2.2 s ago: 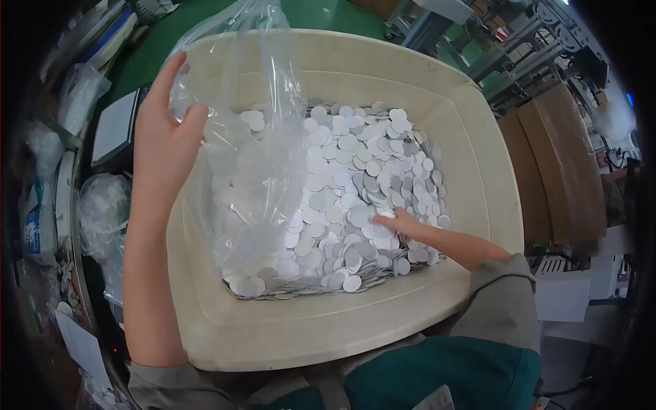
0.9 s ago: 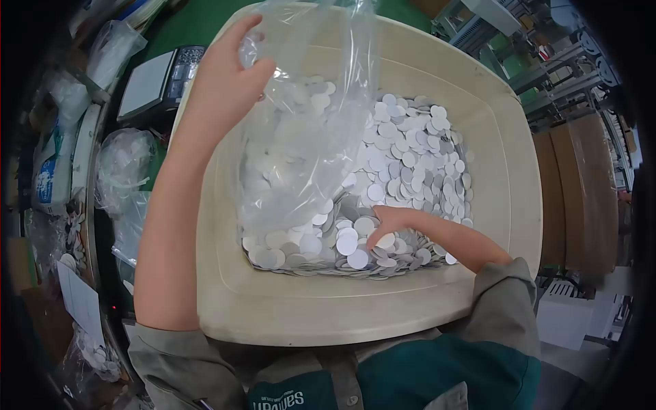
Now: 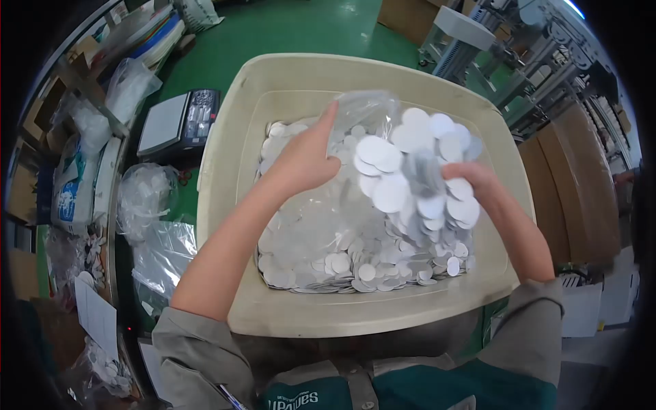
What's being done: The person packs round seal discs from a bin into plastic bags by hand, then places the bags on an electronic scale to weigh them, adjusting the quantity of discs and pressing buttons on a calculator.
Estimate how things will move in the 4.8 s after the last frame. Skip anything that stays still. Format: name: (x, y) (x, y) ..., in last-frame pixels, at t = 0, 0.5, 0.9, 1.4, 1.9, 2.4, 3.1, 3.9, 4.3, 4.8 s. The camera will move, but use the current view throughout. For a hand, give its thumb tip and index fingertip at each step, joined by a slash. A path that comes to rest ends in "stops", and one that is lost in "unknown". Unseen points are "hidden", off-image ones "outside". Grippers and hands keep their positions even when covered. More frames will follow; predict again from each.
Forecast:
clear plastic bag: (333, 179) (331, 168) (314, 144) (327, 142) (326, 140) (313, 141) (305, 148) (315, 144) (312, 145) (309, 146)
handful of white seal discs: (415, 174) (365, 159) (315, 147) (332, 148) (331, 146) (320, 144) hidden hidden hidden hidden
handful of white seal discs: hidden hidden hidden hidden (418, 156) (429, 147) (300, 123) hidden hidden hidden
left hand: (328, 161)/(329, 107) (307, 131)/(300, 76) (266, 104)/(257, 63) (281, 108)/(269, 68) (284, 113)/(275, 71) (278, 117)/(268, 70) (270, 112)/(255, 59) (278, 115)/(270, 68) (280, 118)/(275, 71) (280, 119)/(275, 73)
right hand: (437, 172)/(421, 163) (296, 139)/(289, 134) (448, 181)/(453, 189) (452, 168)/(442, 177) (429, 144)/(423, 147) (433, 144)/(433, 143) (327, 137)/(325, 124) (430, 166)/(434, 179) (422, 165)/(423, 173) (411, 156)/(414, 164)

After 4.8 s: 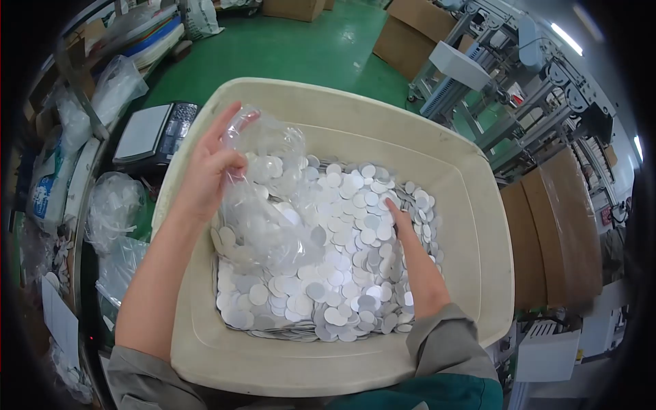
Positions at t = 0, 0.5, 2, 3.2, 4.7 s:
clear plastic bag: (270, 195) (264, 192) (241, 212) (260, 192) hidden
left hand: (239, 162)/(244, 105) (239, 158)/(243, 108) (224, 153)/(227, 92) (227, 152)/(234, 101) unknown
right hand: (388, 200)/(390, 207) (380, 213)/(382, 212) (257, 156)/(267, 156) (390, 236)/(402, 229) (400, 291)/(393, 277)

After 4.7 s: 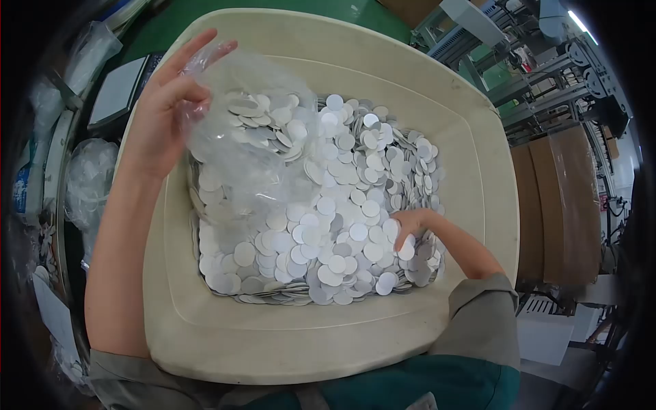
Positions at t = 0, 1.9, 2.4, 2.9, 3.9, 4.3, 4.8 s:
clear plastic bag: hidden hidden hidden (255, 139) (254, 143) (269, 140) (271, 129)

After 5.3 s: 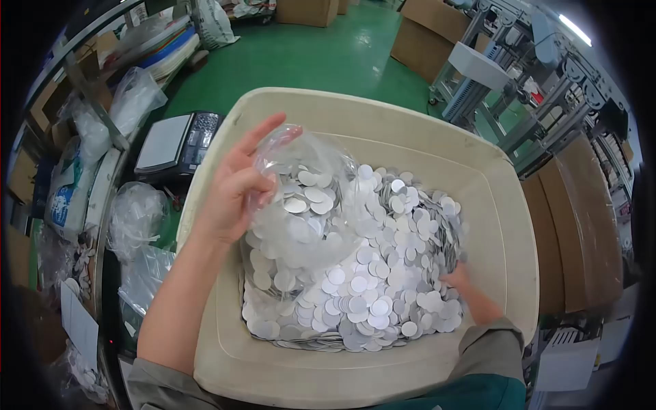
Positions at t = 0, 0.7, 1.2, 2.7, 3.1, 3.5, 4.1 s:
clear plastic bag: (300, 205) (285, 238) (283, 225) (304, 210) (298, 210) (300, 211) (321, 276)
handful of white seal discs: (443, 256) (426, 205) (279, 190) (310, 190) (302, 189) (304, 192) (336, 246)
handful of white seal discs: hidden hidden hidden hidden hidden (407, 247) (439, 214)
left hand: (269, 186)/(284, 117) (262, 182)/(268, 109) (237, 163)/(225, 91) (259, 168)/(263, 104) (256, 168)/(265, 107) (260, 171)/(272, 109) (281, 200)/(283, 119)
right hand: (440, 278)/(457, 260) (437, 207)/(438, 189) (272, 199)/(256, 154) (423, 239)/(427, 247) (416, 242)/(408, 248) (406, 239)/(405, 238) (451, 217)/(444, 210)

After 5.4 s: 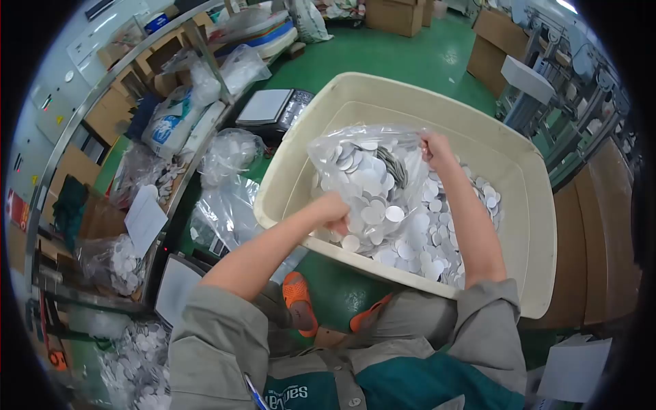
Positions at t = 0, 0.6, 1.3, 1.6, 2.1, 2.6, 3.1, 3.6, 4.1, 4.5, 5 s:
clear plastic bag: (371, 184) (389, 149) (163, 180) (91, 303) (115, 328) (150, 303) (180, 298) (144, 294) (160, 291) (153, 293) (168, 287)
left hand: (352, 209)/(342, 222) (263, 57)/(265, 64) unknown
right hand: (420, 133)/(420, 136) (497, 82)/(497, 78) outside (75, 173)/(73, 177) (115, 262)/(113, 251) (195, 256)/(199, 258) (183, 262)/(183, 266) (132, 230)/(140, 218) (160, 258)/(152, 271) (123, 234)/(106, 239) (173, 167)/(160, 145)

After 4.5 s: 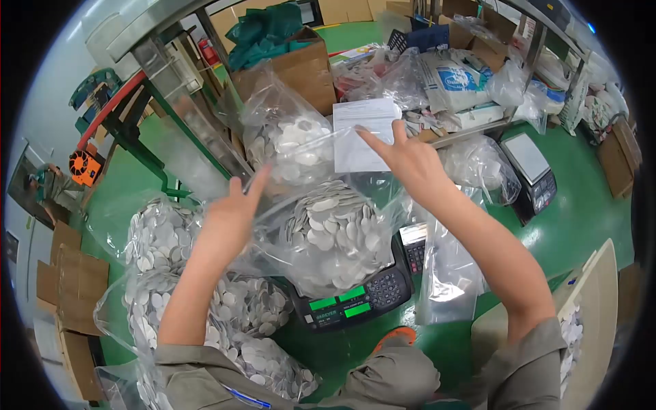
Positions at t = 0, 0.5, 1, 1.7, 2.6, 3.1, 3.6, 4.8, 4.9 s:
clear plastic bag: (330, 234) (339, 231) (339, 231) (339, 231) (339, 231) (339, 231) (339, 231) (317, 243) (316, 244)
handful of white seal discs: hidden hidden (527, 373) (534, 374) (591, 368) hidden (561, 225) (315, 221) (284, 237)
left hand: (238, 230)/(264, 165) (254, 206)/(288, 161) (511, 335)/(531, 306) (511, 341)/(523, 324) (488, 337)/(504, 318) (348, 327)/(342, 301) (266, 229)/(247, 213) (235, 263)/(214, 214) (232, 268)/(207, 219)
right hand: (401, 154)/(367, 128) (606, 271)/(620, 242) (539, 364)/(537, 372) (543, 363)/(535, 363) (592, 370)/(590, 365) unknown

